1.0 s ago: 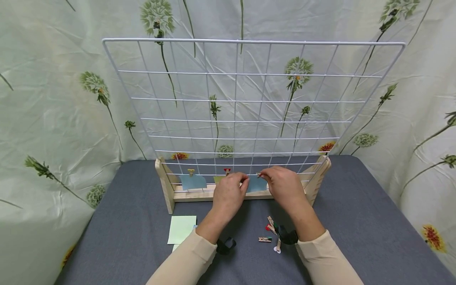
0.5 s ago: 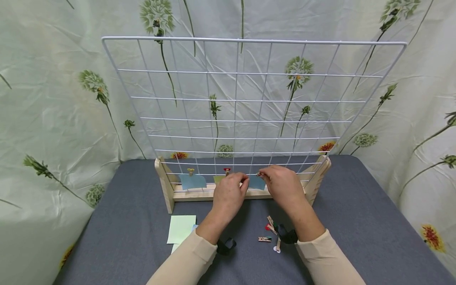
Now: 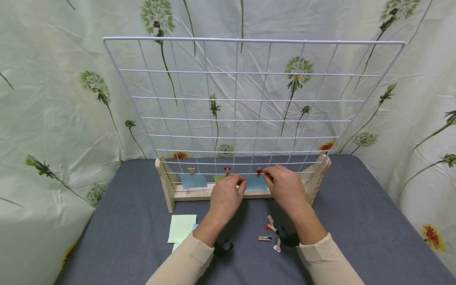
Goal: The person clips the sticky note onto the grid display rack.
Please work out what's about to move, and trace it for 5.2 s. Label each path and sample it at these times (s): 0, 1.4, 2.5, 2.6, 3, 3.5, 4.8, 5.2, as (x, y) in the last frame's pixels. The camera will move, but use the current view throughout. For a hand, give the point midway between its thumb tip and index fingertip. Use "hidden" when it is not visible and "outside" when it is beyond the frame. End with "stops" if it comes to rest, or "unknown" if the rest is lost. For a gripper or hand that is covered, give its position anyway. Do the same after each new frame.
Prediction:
blue sticky note: (195, 226) (195, 226) (195, 226) (195, 226) (195, 226) (195, 226) (202, 247) (201, 247)
left hand: (244, 183) (220, 204) (194, 229) (192, 232) (190, 238) (188, 235) (190, 243) (187, 242)
right hand: (262, 176) (275, 206) (290, 224) (290, 225) (282, 235) (275, 242) (278, 252) (280, 255)

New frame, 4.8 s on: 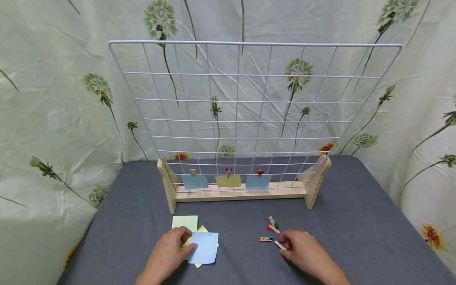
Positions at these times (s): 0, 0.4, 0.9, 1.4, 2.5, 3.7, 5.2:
blue sticky note: (204, 248) (203, 247) (202, 245) (202, 243) (201, 238) (208, 235) (234, 222)
wooden clothespin with white ornament: (281, 246) (281, 248) (279, 246) (280, 244) (277, 238) (286, 241) (299, 219)
left hand: (192, 244) (189, 242) (188, 240) (189, 239) (189, 234) (197, 231) (220, 220)
right hand: (279, 252) (281, 255) (278, 253) (278, 248) (278, 240) (287, 240) (300, 221)

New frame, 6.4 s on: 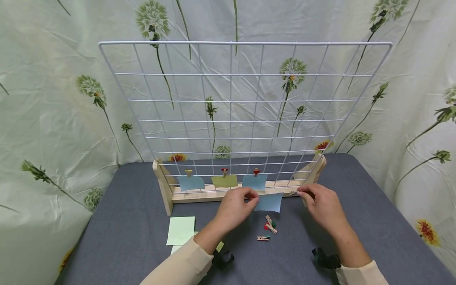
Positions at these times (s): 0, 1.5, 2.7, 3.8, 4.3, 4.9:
blue sticky note: (268, 203) (285, 186) (286, 183) stops
wooden clothespin with white ornament: (294, 192) (296, 175) (290, 172) (288, 172) stops
left hand: (257, 201) (276, 184) (278, 180) (275, 180) (275, 180) (272, 184)
right hand: (298, 193) (300, 175) (293, 173) (289, 173) stops

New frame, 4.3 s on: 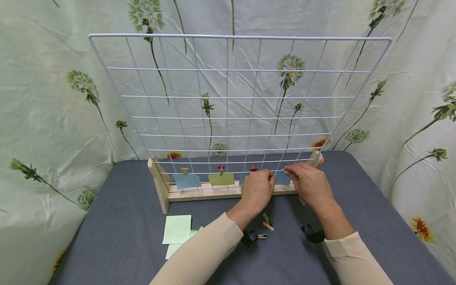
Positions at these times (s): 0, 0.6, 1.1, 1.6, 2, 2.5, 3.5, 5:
yellow sticky note: (202, 228) (202, 228) (202, 228) (202, 228) (202, 228) (202, 228) (202, 228) (194, 253)
left hand: (272, 178) (269, 183) (263, 192) (253, 203) (242, 208) (224, 213) (191, 243) (187, 251)
right hand: (285, 172) (285, 173) (284, 182) (274, 198) (265, 210) (259, 230) (261, 243) (256, 241)

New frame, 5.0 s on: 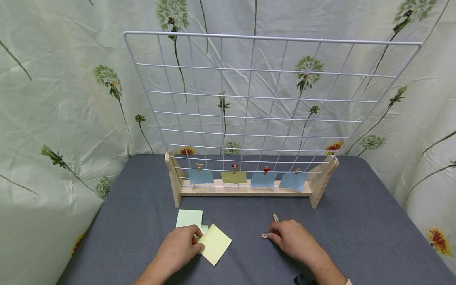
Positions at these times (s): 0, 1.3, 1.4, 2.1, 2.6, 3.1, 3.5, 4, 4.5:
yellow sticky note: (214, 244) (212, 248) (212, 248) (208, 247) (206, 244) (201, 241) (200, 236) (194, 230) (190, 214)
wooden clothespin with green ornament: (266, 236) (269, 238) (268, 237) (269, 237) (267, 233) (261, 226) (255, 219) (247, 212) (236, 201)
left hand: (198, 244) (199, 240) (198, 240) (197, 240) (197, 237) (195, 233) (194, 229) (192, 223) (187, 209)
right hand: (266, 240) (266, 238) (266, 239) (268, 239) (265, 235) (260, 227) (252, 220) (244, 213) (233, 202)

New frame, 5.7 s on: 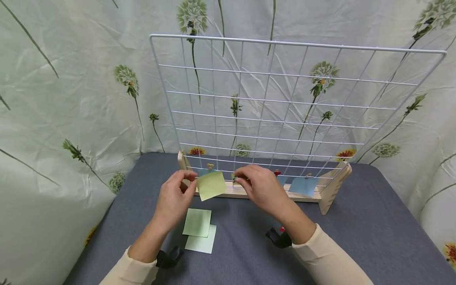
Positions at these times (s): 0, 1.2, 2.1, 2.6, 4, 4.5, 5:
yellow sticky note: (212, 185) (207, 163) (205, 159) stops
wooden clothespin with green ornament: (235, 179) (218, 152) (209, 146) stops
left hand: (193, 181) (190, 157) (190, 151) (191, 150) (187, 156) (188, 170) (189, 188)
right hand: (233, 180) (216, 152) (207, 145) (206, 146) (211, 150) (221, 170) (233, 187)

